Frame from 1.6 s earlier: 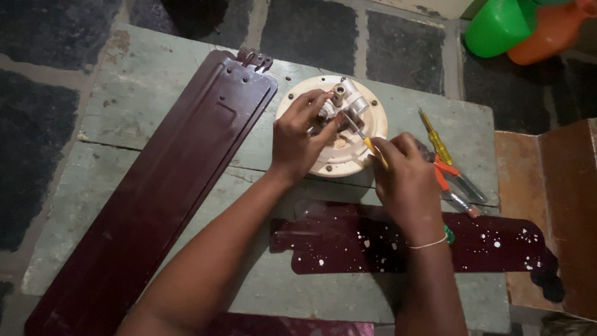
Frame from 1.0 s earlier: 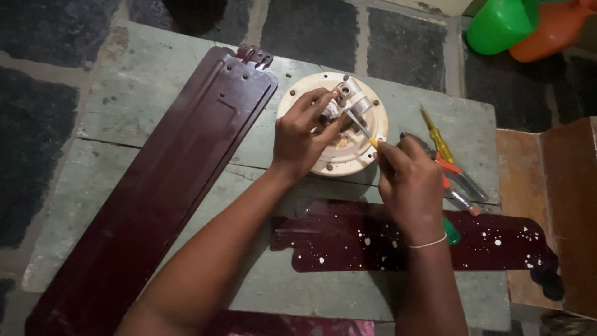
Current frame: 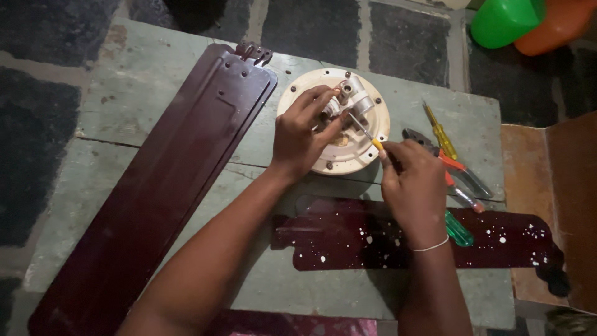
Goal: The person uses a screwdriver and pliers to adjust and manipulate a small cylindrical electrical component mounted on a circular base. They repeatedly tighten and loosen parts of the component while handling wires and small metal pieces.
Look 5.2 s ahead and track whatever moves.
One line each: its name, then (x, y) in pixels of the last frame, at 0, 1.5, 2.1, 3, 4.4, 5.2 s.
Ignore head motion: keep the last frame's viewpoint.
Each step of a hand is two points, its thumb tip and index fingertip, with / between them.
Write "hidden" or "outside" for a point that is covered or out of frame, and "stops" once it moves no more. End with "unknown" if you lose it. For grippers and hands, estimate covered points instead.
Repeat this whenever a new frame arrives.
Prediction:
long screwdriver with green handle and yellow sleeve: (409, 177) (409, 179) (405, 180) (409, 181) (395, 181) (399, 181)
right hand: (383, 154)/(384, 146) (381, 154)/(383, 144) (376, 174)/(372, 137) (387, 168)/(378, 136) (369, 158)/(369, 141) (373, 153)/(373, 142)

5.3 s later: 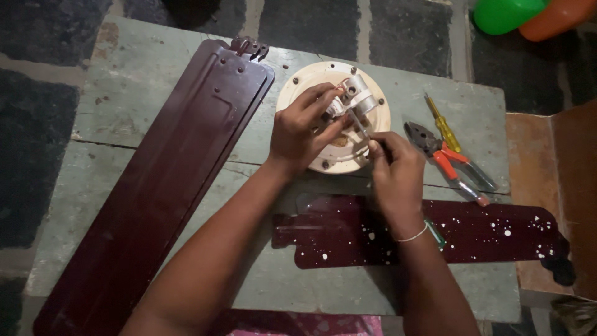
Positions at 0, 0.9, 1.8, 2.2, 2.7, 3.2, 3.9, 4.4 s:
long screwdriver with green handle and yellow sleeve: (396, 177) (400, 179) (407, 174) (388, 178) (428, 161) (416, 131) (418, 173) (419, 172)
right hand: (373, 142)/(372, 137) (368, 156)/(369, 138) (375, 144)/(374, 132) (366, 138)/(363, 132) (443, 130)/(425, 126) (410, 120)/(424, 92) (382, 148)/(386, 141) (383, 146)/(386, 141)

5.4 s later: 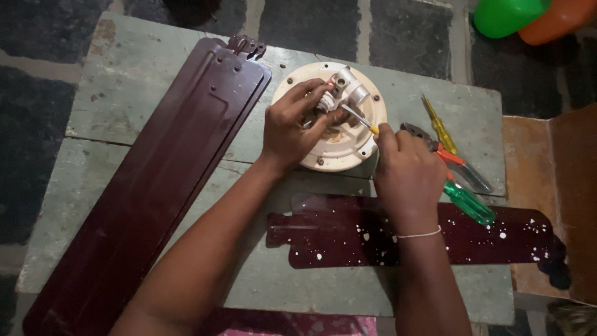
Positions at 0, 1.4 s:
long screwdriver with green handle and yellow sleeve: (417, 163) (394, 173)
right hand: (385, 140)/(383, 127) (365, 143)/(373, 143)

